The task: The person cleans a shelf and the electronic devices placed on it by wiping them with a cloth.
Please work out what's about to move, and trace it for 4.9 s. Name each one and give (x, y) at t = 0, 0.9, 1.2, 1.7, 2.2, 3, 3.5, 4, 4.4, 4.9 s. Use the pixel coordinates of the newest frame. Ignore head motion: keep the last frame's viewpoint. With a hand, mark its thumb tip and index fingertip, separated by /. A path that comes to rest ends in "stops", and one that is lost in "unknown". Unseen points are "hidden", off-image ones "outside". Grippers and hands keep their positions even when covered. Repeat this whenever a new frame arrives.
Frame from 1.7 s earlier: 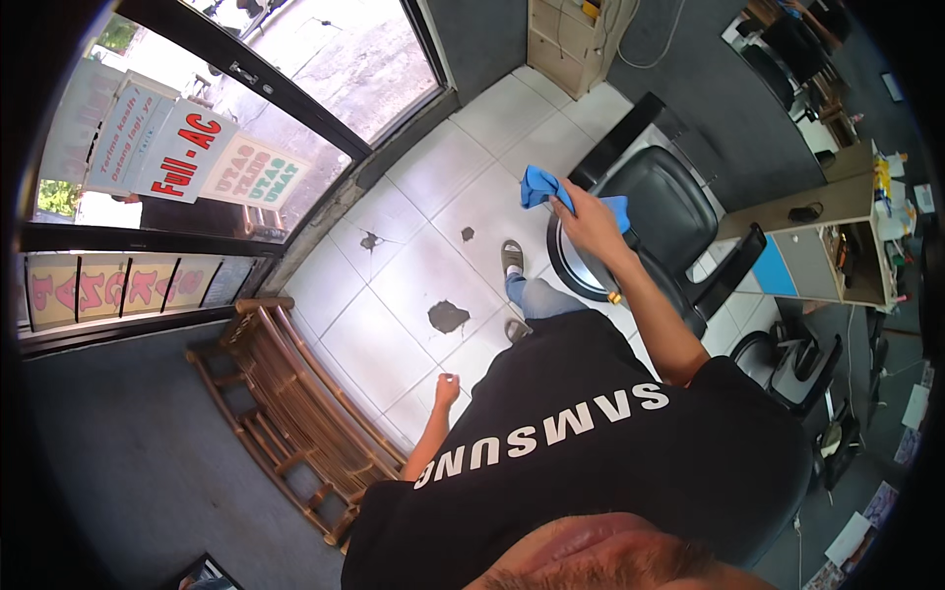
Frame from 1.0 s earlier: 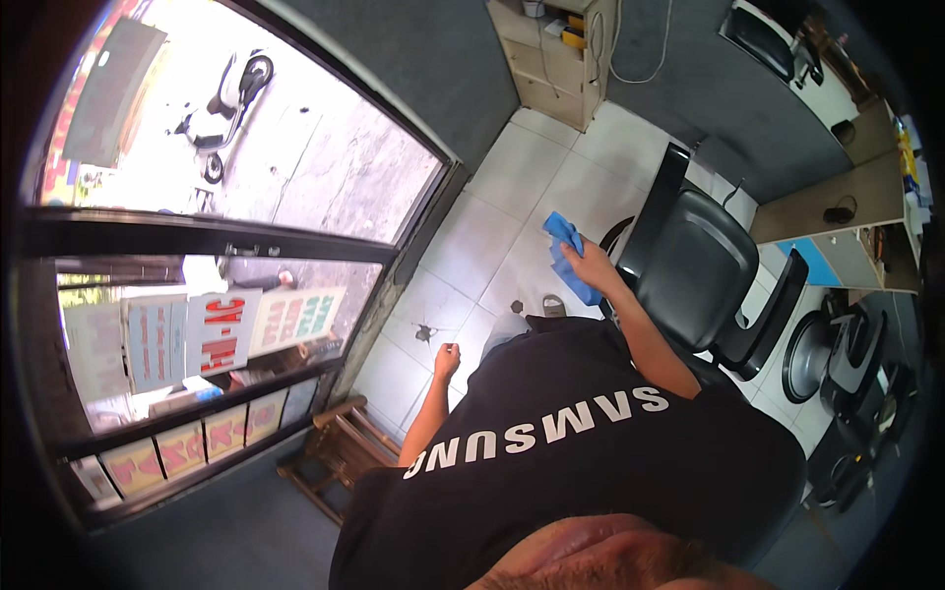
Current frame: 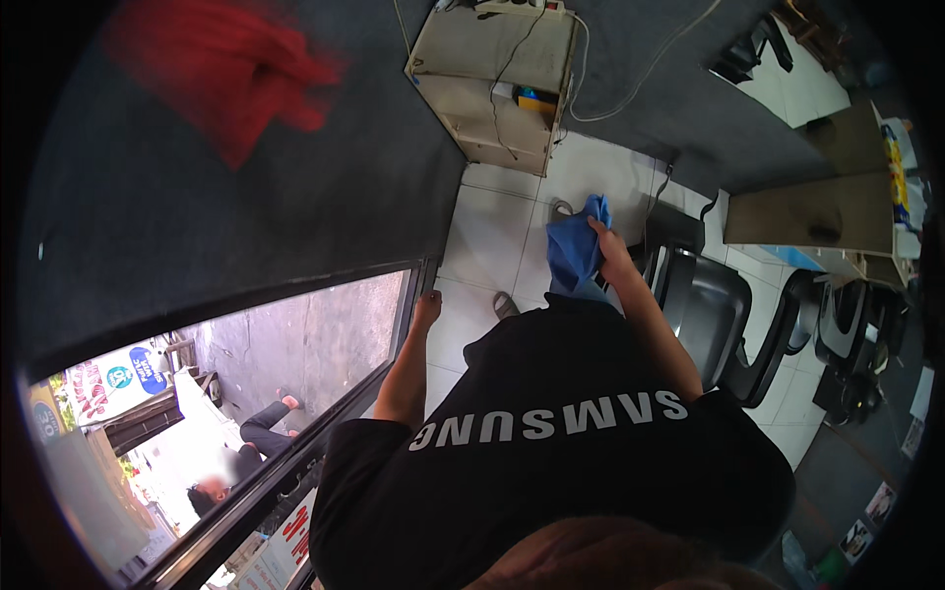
blue cleaning cloth: (577, 248) (551, 57) (539, 59) (497, 63) (563, 47) (564, 46) (562, 51) (551, 85) (585, 88) (521, 76)
thin black charger cable: (499, 71) (513, 97) (491, 70) (483, 56) stops
left hand: (437, 292)/(438, 295) (495, 117)/(488, 117) (450, 81)/(452, 91) (429, 61)/(441, 74) stops
right hand: (588, 218)/(578, 225) (544, 81)/(546, 58) (525, 75)/(523, 54) (485, 82)/(472, 68) (560, 60)/(559, 40) (566, 65)/(565, 46) (570, 67)/(568, 42) (560, 105)/(561, 85) (597, 63)/(580, 74) (518, 99)/(515, 70)

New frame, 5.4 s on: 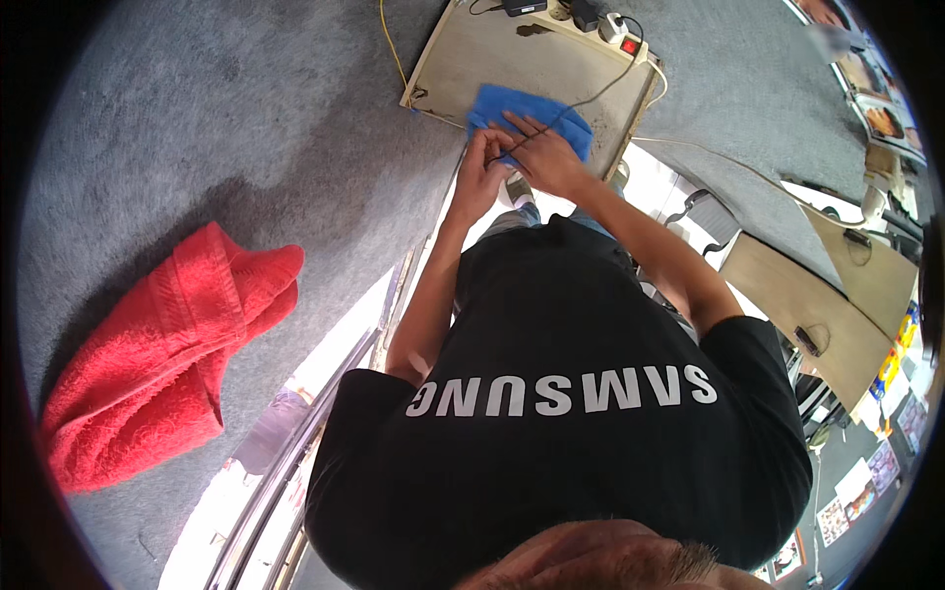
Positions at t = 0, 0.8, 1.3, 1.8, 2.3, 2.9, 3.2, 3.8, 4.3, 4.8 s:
blue cleaning cloth: (530, 122) (563, 153) (437, 54) (485, 57) (495, 46) (473, 73) (458, 115) (457, 74) (441, 131) (472, 58)
left hand: (504, 166)/(504, 143) (554, 164)/(547, 138) (453, 61)/(423, 55) (510, 80)/(492, 49) (491, 35)/(489, 25) (473, 63)/(451, 43) (456, 101)/(439, 84) (450, 64)/(429, 50) (430, 117)/(413, 101) (467, 41)/(455, 29)
right hand: (514, 163)/(495, 139) (582, 140)/(575, 135) (633, 124)/(650, 112) (619, 121)/(637, 111) stops

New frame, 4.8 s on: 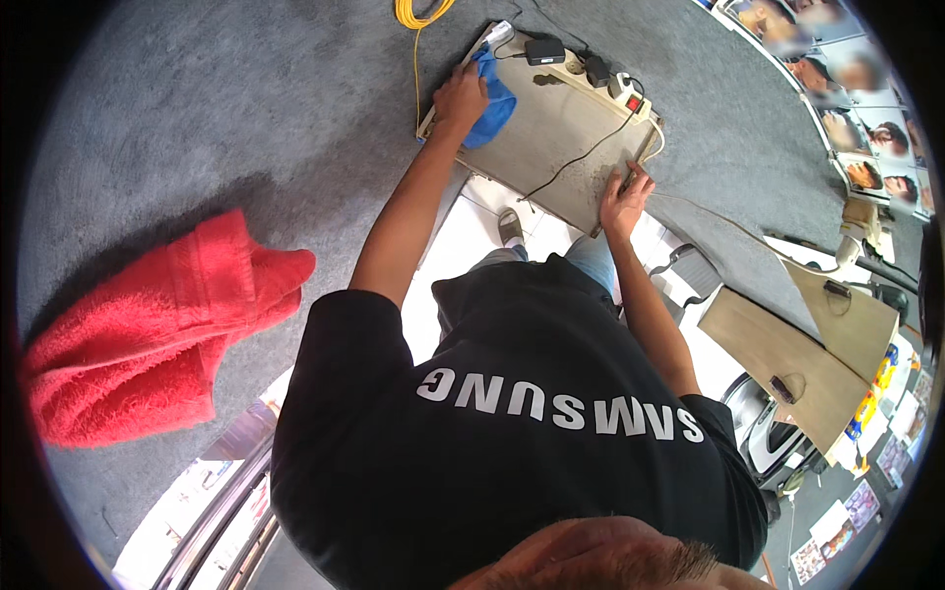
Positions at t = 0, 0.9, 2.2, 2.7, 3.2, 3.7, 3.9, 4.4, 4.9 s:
blue cleaning cloth: (487, 100) (468, 166) (530, 162) (558, 66) (549, 69) (545, 69) (547, 66) (588, 78) (594, 87)
left hand: (485, 84)/(475, 70) (466, 150)/(453, 140) (540, 148)/(532, 134) (557, 53)/(539, 32) (542, 41)/(527, 30) (540, 44)/(528, 32) (539, 43)/(530, 34) (602, 68)/(577, 55) (591, 71)/(572, 67)

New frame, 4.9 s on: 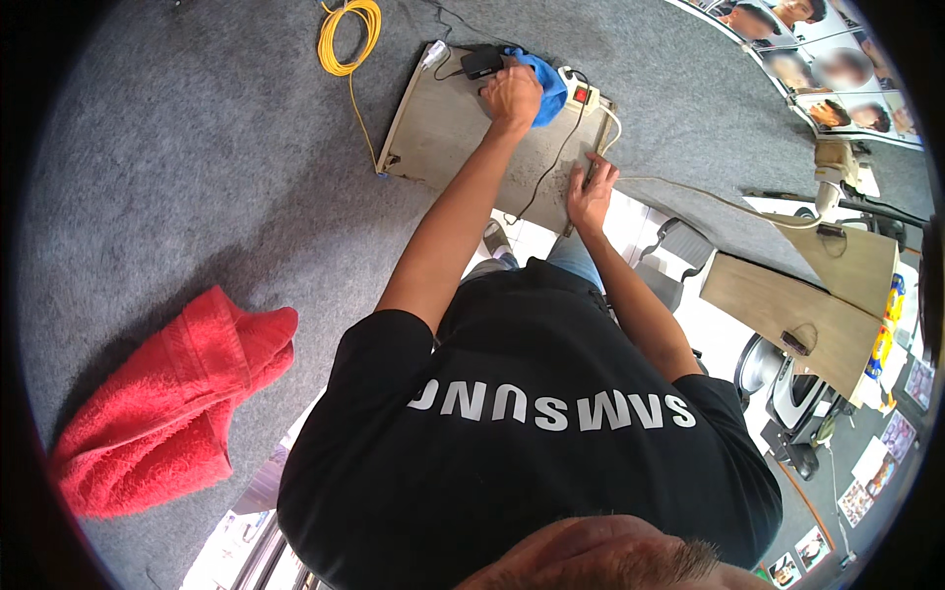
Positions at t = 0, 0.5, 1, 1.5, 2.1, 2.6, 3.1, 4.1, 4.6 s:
blue cleaning cloth: (539, 87) (537, 87) (527, 91) (532, 101) (526, 120) (597, 175) (609, 133) (605, 119) (608, 150)
left hand: (532, 71)/(514, 71) (531, 72)/(515, 77) (521, 83)/(502, 73) (530, 108)/(527, 86) (516, 123)/(510, 107) (599, 179)/(583, 153) (535, 120)/(536, 99) (549, 139)/(562, 114) (552, 140)/(563, 115)
right hand: (578, 169)/(592, 157) (578, 168)/(593, 158) (579, 169)/(593, 158) (579, 168)/(593, 158) (578, 168)/(592, 158) (629, 197)/(628, 178) (617, 117)/(628, 110) (589, 93)/(578, 86) (611, 148)/(599, 128)

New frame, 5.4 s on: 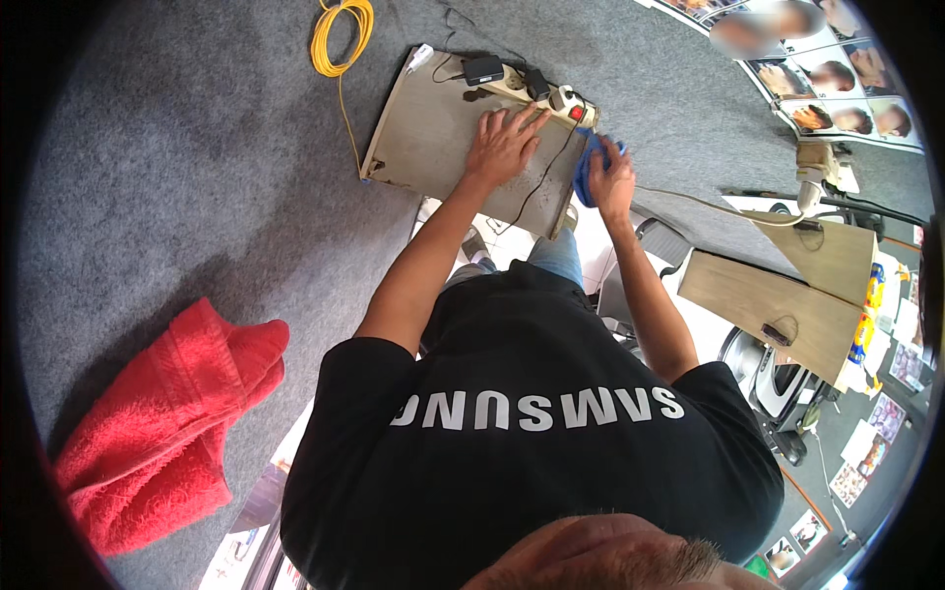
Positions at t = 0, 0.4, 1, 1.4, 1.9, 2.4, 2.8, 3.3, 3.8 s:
blue cleaning cloth: (594, 168) (570, 182) (519, 128) (512, 132) (547, 131) (475, 239) (609, 180) (550, 197) (508, 213)
left hand: (536, 143)/(548, 115) (534, 140)/(546, 111) (508, 124)/(505, 110) (453, 145)/(447, 133) (453, 144)/(444, 136) (424, 144)/(423, 138) (529, 213)/(527, 192) (523, 228)/(524, 217) (492, 225)/(500, 211)
right hand: (595, 153)/(599, 136) (576, 161)/(578, 145) (521, 123)/(526, 100) (484, 143)/(488, 129) (530, 137)/(541, 125) (486, 237)/(471, 222) (613, 168)/(628, 162) (558, 223)/(558, 206) (514, 211)/(508, 191)

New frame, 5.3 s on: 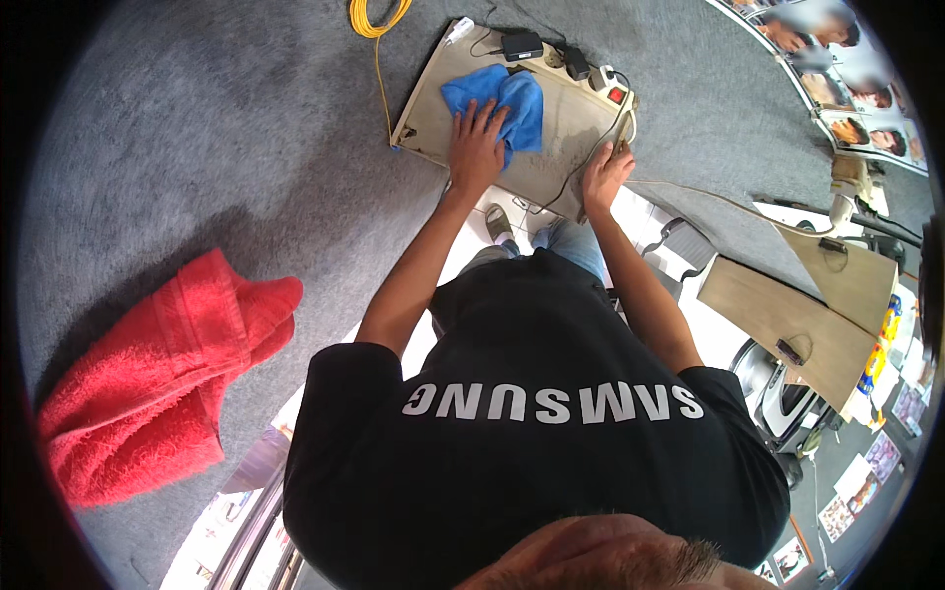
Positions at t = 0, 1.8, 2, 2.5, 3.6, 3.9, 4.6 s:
blue cleaning cloth: (498, 108) (472, 131) (512, 138) (475, 118) (545, 166) (495, 114) (562, 162)
left hand: (500, 140)/(502, 108) (472, 168)/(471, 136) (506, 174)/(514, 141) (469, 153)/(472, 124) (528, 197)/(543, 169) (474, 136)/(479, 114) (544, 195)/(556, 173)

